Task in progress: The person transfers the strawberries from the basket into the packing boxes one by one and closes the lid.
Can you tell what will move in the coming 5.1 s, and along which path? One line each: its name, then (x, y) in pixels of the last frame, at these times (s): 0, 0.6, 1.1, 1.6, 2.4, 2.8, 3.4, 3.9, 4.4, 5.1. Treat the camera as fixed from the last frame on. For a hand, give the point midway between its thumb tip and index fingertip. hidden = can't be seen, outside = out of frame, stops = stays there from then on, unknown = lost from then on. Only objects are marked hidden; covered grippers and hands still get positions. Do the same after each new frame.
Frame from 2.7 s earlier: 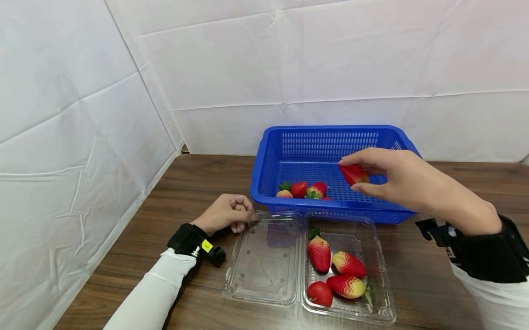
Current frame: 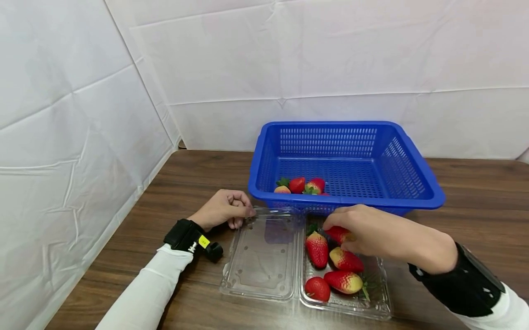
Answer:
red strawberry with yellow top: (340, 235) (339, 240) (339, 241) (339, 243) (338, 243) (343, 245) stops
right hand: (332, 237) (334, 242) (333, 243) (335, 245) (331, 242) (327, 228) (329, 207) (334, 196) (336, 192) (334, 192)

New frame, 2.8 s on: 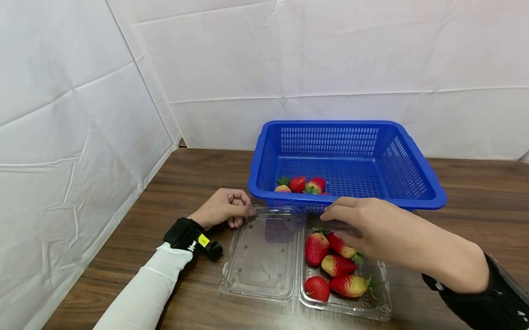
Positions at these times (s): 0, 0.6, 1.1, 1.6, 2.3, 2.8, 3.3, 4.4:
right hand: (328, 227) (330, 206) (334, 196) (337, 191) (335, 191) (332, 190) (331, 191) (320, 183)

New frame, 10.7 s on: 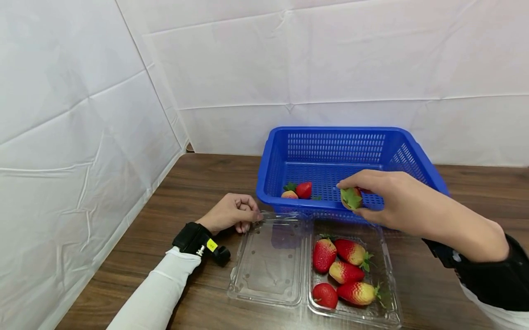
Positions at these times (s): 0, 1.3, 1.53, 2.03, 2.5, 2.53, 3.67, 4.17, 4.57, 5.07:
strawberry with broad green leaf cap: (352, 197) (340, 239) (338, 246) (337, 255) (336, 256) (336, 256) (340, 256) stops
right hand: (347, 201) (333, 243) (331, 249) (330, 258) (332, 259) (332, 259) (342, 255) (342, 257) (342, 255) (339, 246)

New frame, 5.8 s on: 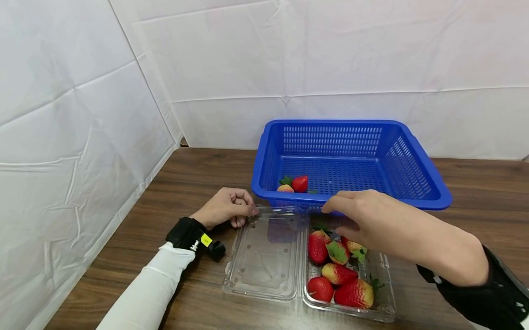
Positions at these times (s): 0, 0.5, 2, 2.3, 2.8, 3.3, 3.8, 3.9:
right hand: (328, 223) (331, 209) (339, 188) (339, 190) stops

